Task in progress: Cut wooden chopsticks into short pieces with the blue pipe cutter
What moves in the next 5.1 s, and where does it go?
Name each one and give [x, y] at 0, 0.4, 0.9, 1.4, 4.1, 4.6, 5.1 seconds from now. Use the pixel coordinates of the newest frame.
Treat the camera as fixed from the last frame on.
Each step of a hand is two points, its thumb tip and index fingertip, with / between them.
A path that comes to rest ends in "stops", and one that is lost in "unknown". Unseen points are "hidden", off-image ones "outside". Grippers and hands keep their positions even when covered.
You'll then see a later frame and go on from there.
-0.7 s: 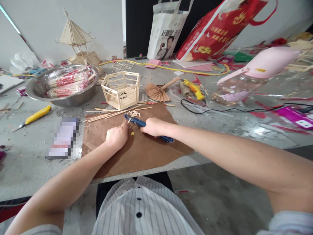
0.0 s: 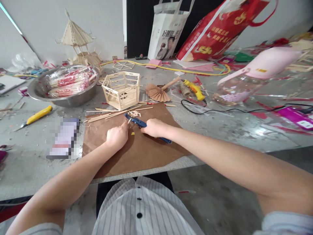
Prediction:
blue pipe cutter: [145, 125] [150, 123] [165, 111] [170, 121] stops
wooden chopstick: [129, 122] [129, 124] [132, 128] [138, 136] hidden hidden hidden
left hand: [127, 128]/[126, 126] [129, 129]/[126, 128] [130, 132]/[126, 134] [134, 138]/[131, 138] unknown
right hand: [141, 130]/[147, 133] [143, 125]/[147, 130] [158, 117]/[167, 110] [157, 107]/[159, 104] [81, 122]/[77, 121] [83, 124]/[80, 124] [88, 113]/[83, 116]

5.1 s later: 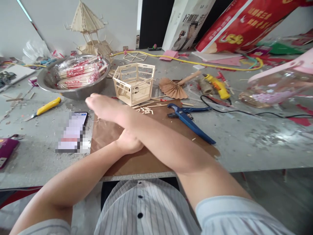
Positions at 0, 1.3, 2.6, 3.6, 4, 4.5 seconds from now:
blue pipe cutter: [186, 119] [186, 119] [189, 91] [179, 103] [187, 123] [172, 132]
wooden chopstick: hidden [143, 119] [127, 104] [135, 109] [144, 117] [147, 120]
left hand: [148, 135]/[146, 131] [138, 125]/[138, 125] [127, 113]/[131, 115] [133, 118]/[134, 124] [141, 125]/[141, 129] [143, 127]/[142, 131]
right hand: [98, 107]/[92, 110] [153, 114]/[151, 115] [187, 116]/[181, 111] [169, 120]/[160, 115] [185, 134]/[180, 132] [175, 141]/[164, 129]

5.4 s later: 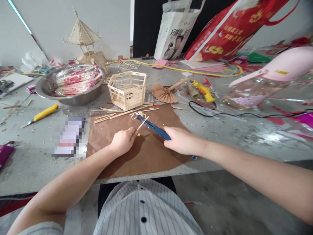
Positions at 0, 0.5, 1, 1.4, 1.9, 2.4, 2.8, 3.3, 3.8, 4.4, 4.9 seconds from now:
right hand: [168, 141]/[161, 138] [168, 141]/[163, 139] [165, 141]/[161, 139] [156, 139]/[158, 140] [156, 138]/[159, 139] [156, 138]/[159, 140] [157, 138]/[159, 140] [156, 138]/[159, 140] [152, 138]/[158, 141] [152, 137]/[158, 141] [159, 140]/[164, 141]

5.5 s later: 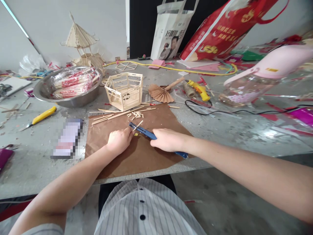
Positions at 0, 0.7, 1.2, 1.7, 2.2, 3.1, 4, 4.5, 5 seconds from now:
blue pipe cutter: [154, 136] [154, 135] [154, 134] [152, 134] [152, 134] [152, 135] [156, 132] [158, 132] [159, 128]
right hand: [153, 142]/[154, 142] [154, 140]/[156, 140] [153, 140]/[155, 141] [151, 140]/[154, 140] [152, 140]/[154, 140] [151, 140]/[153, 141] [152, 137]/[155, 140] [152, 135]/[156, 138] [151, 133]/[157, 133]

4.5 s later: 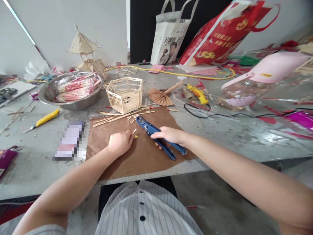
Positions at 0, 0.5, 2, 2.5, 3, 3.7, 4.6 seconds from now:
blue pipe cutter: [156, 134] [158, 130] [148, 121] stops
wooden chopstick: [134, 132] [134, 132] hidden hidden hidden hidden [142, 125]
plastic pack of red-wrapped chopsticks: [77, 87] [77, 87] [76, 83] [82, 83] [92, 83] [126, 84] [239, 116]
left hand: [134, 136]/[128, 139] [134, 136]/[128, 138] [98, 83]/[95, 86] [87, 80]/[83, 86] unknown
right hand: [151, 137]/[155, 140] [150, 135]/[156, 136] [141, 133]/[139, 124] [142, 134]/[139, 124] [142, 133]/[139, 123] [152, 119]/[135, 121] [215, 93]/[204, 95]

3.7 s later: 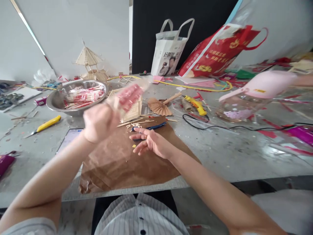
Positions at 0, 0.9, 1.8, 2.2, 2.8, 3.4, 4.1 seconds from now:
blue pipe cutter: [145, 131] [145, 131] [146, 137] [156, 120] [164, 125] stops
wooden chopstick: hidden [141, 136] [129, 131] [127, 130] [129, 134] [129, 134] [126, 132]
plastic pack of red-wrapped chopsticks: [125, 100] [234, 133] [234, 133] hidden hidden hidden hidden
left hand: [117, 112]/[107, 124] [139, 141]/[137, 142] [129, 136]/[128, 141] [126, 134]/[124, 139] [127, 138]/[127, 139] [127, 137]/[127, 139] [125, 135]/[125, 137]
right hand: [149, 131]/[134, 131] [212, 107]/[201, 108] [148, 144]/[155, 141] [158, 130]/[164, 129] [165, 127]/[170, 126] [170, 142]/[168, 144] [148, 120]/[147, 119]

